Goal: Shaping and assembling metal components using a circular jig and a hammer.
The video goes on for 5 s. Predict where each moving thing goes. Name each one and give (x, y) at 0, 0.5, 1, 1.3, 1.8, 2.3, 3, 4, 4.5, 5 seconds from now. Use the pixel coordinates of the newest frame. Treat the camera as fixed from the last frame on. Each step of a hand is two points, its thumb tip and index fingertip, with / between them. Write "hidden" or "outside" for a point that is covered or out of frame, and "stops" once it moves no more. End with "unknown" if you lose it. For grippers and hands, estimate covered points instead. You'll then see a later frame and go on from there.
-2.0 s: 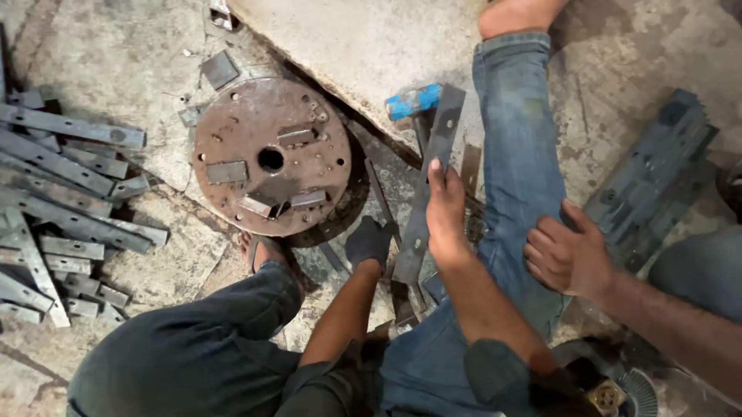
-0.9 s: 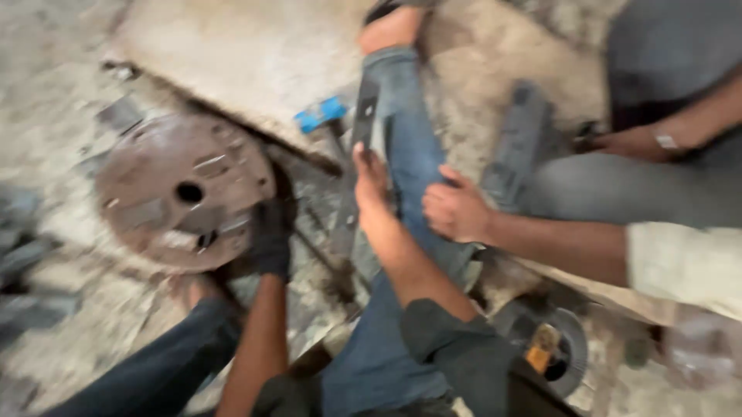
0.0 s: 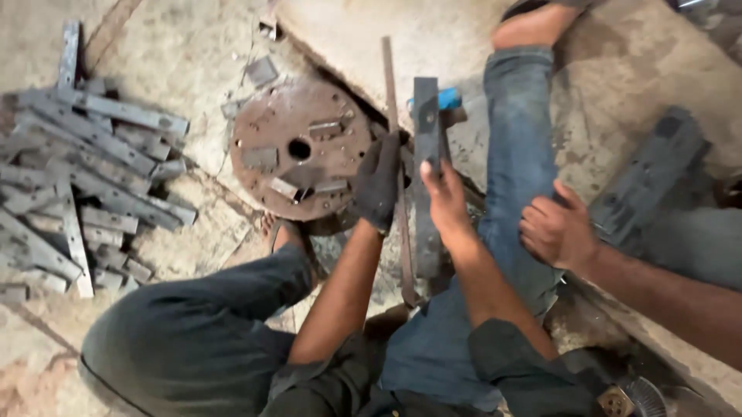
flat grey metal strip with holes: (427, 174) (424, 171) (424, 168) (425, 165) (423, 179) (433, 167) (448, 129) (336, 146) (340, 148) (331, 138)
long rusty metal bar: (398, 171) (407, 170) (409, 173) (410, 174) (406, 186) (385, 210) (394, 241) stops
blue-headed hammer: (444, 116) (444, 116) (444, 116) (444, 116) (444, 116) (444, 116) (444, 116) (437, 118) (361, 136) (346, 166)
left hand: (389, 142)/(400, 137) (399, 145)/(407, 141) (402, 145)/(409, 140) (403, 146)/(409, 139) (398, 156)/(402, 150) (393, 194)/(383, 198) (420, 205)/(436, 217) (349, 190)/(344, 199) (347, 192)/(347, 197) (350, 198)/(346, 200)
right hand: (424, 168)/(423, 160) (419, 166)/(417, 169) (421, 165)/(417, 166) (422, 168)/(424, 161) (418, 171)/(413, 173) (431, 159)/(431, 153) (438, 146)/(439, 146) (440, 164)/(457, 158) (386, 186)/(397, 187) (385, 207)/(406, 200)

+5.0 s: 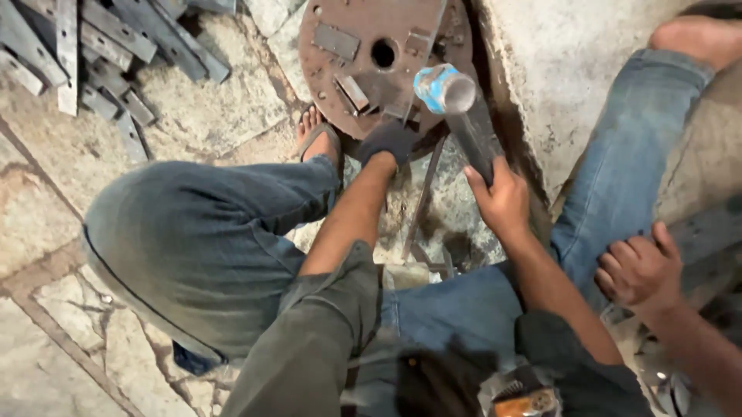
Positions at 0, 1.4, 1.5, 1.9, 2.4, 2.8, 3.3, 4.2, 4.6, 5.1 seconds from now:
flat grey metal strip with holes: (427, 58) (425, 56) (425, 61) (428, 58) (420, 56) (417, 85) (502, 95) (610, 141) (611, 143) (587, 141)
long rusty metal bar: (422, 195) (422, 195) (422, 195) (422, 195) (422, 195) (422, 195) (422, 195) (422, 195) (480, 137) (527, 133)
blue-headed hammer: (459, 110) (487, 137) (501, 141) (457, 136) (490, 111) (601, 98) (741, 111) stops
left hand: (414, 138)/(403, 136) (406, 134)/(397, 133) (406, 129)/(399, 132) (411, 131)/(404, 132) (404, 142)/(395, 145) (414, 141)/(401, 147) (485, 172)/(478, 186) (441, 207)/(426, 201) (492, 172)/(495, 149) (566, 141)/(569, 126)
right hand: (468, 175)/(490, 176) (468, 180)/(490, 170) (470, 174)/(488, 160) (457, 185)/(481, 188) (467, 153)/(485, 155) (535, 142)/(559, 146) (515, 120)/(514, 117) (601, 150)/(599, 157) (599, 157)/(600, 159) (579, 151)/(577, 158)

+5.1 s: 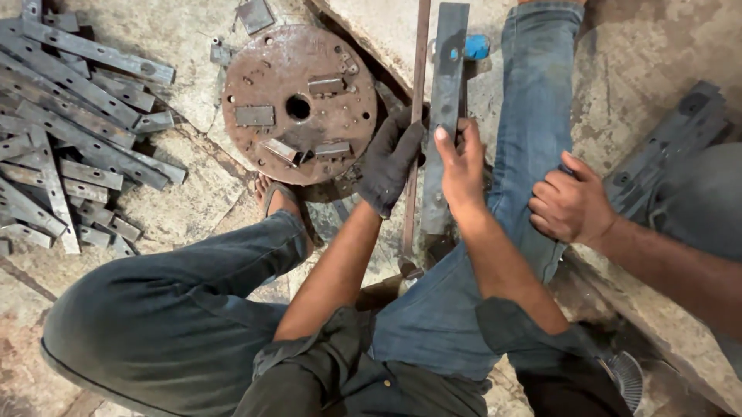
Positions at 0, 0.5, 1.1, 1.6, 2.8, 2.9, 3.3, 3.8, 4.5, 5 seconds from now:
long rusty metal bar: (415, 130) (423, 117) (419, 126) (422, 126) (421, 118) (422, 119) stops
right hand: (439, 130)/(447, 135) (439, 128)/(442, 126) (434, 129)/(439, 124) (434, 134)/(441, 124) stops

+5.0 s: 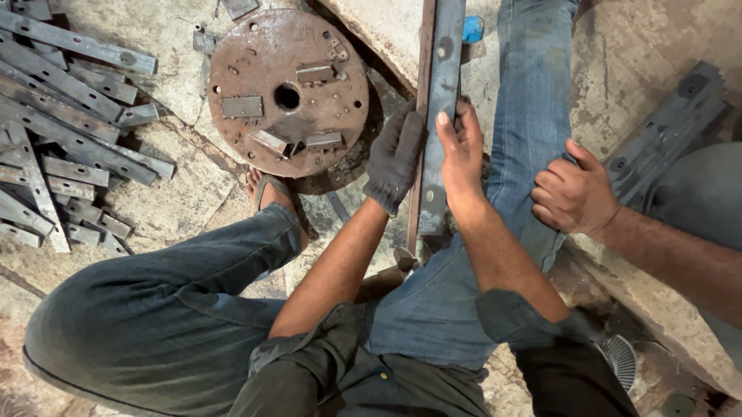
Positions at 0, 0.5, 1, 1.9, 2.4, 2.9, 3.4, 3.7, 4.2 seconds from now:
flat grey metal strip with holes: (442, 112) (447, 128) (451, 145) (324, 98) (331, 102) (330, 105) (335, 112) (328, 104) (332, 123)
long rusty metal bar: (422, 114) (399, 136) (395, 166) (384, 170) stops
blue-headed hammer: (470, 38) (470, 38) (470, 38) (435, 50) (426, 49) (362, 66) (332, 110) (404, 34) (333, 94)
left hand: (414, 119)/(415, 103) (400, 152)/(394, 142) (394, 175)/(386, 164) (340, 151)/(336, 160) (338, 151)/(338, 157) (340, 152)/(337, 157) (342, 155)/(336, 160) (337, 161)/(336, 166) (337, 160)/(339, 168)
right hand: (442, 114)/(441, 112) (453, 117)/(447, 110) (452, 125)/(446, 131) (440, 110)/(475, 92) (455, 111)/(469, 107) (389, 127)/(410, 114) (390, 154)/(409, 146) (403, 114)/(419, 110) (374, 140)/(399, 134)

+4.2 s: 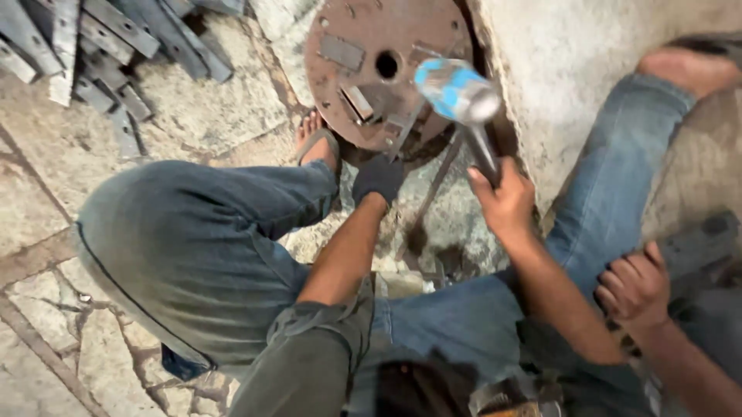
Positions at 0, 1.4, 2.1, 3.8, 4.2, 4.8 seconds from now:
flat grey metal strip with holes: (410, 118) (420, 93) (408, 95) (527, 163) (531, 164) (535, 145)
long rusty metal bar: (437, 185) (437, 185) (437, 185) hidden (502, 140) (511, 128)
blue-headed hammer: (466, 110) (506, 86) (614, 114) stops
right hand: (468, 168)/(490, 173) (487, 156)/(504, 165) (503, 126)/(523, 124) (541, 163)/(536, 135) (549, 162)/(540, 134) (535, 163)/(535, 144)

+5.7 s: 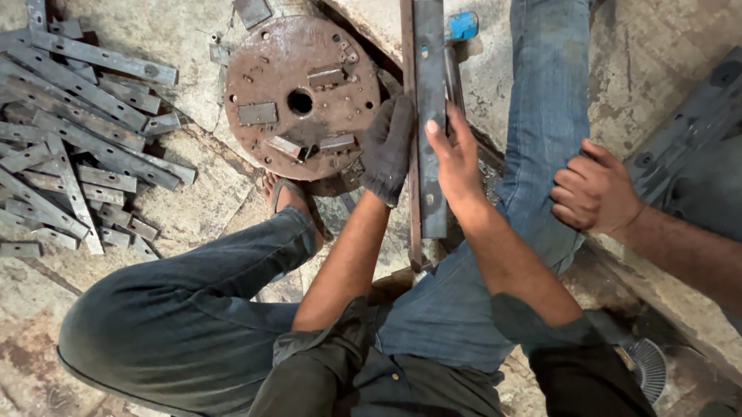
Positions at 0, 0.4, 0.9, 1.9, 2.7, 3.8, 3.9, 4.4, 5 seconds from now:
flat grey metal strip with holes: (431, 116) (436, 118) (437, 118) (455, 111) (434, 116) (437, 118) (439, 118) (432, 124) (439, 113)
long rusty metal bar: (412, 130) (416, 131) (418, 132) (404, 127) (410, 128) (417, 131) (417, 129) (421, 124) (427, 128)
left hand: (404, 106)/(414, 97) (410, 105)/(423, 98) (413, 107)/(420, 97) (398, 98)/(410, 91) (404, 104)/(416, 105) (414, 110)/(422, 102) (414, 110)/(421, 101) (420, 115)/(414, 94) (422, 114)/(420, 93)
right hand: (430, 125)/(430, 102) (433, 124)/(434, 101) (435, 123)/(434, 104) (470, 110)/(443, 96) (430, 118)/(437, 109) (433, 119)/(440, 109) (435, 119)/(438, 107) stops

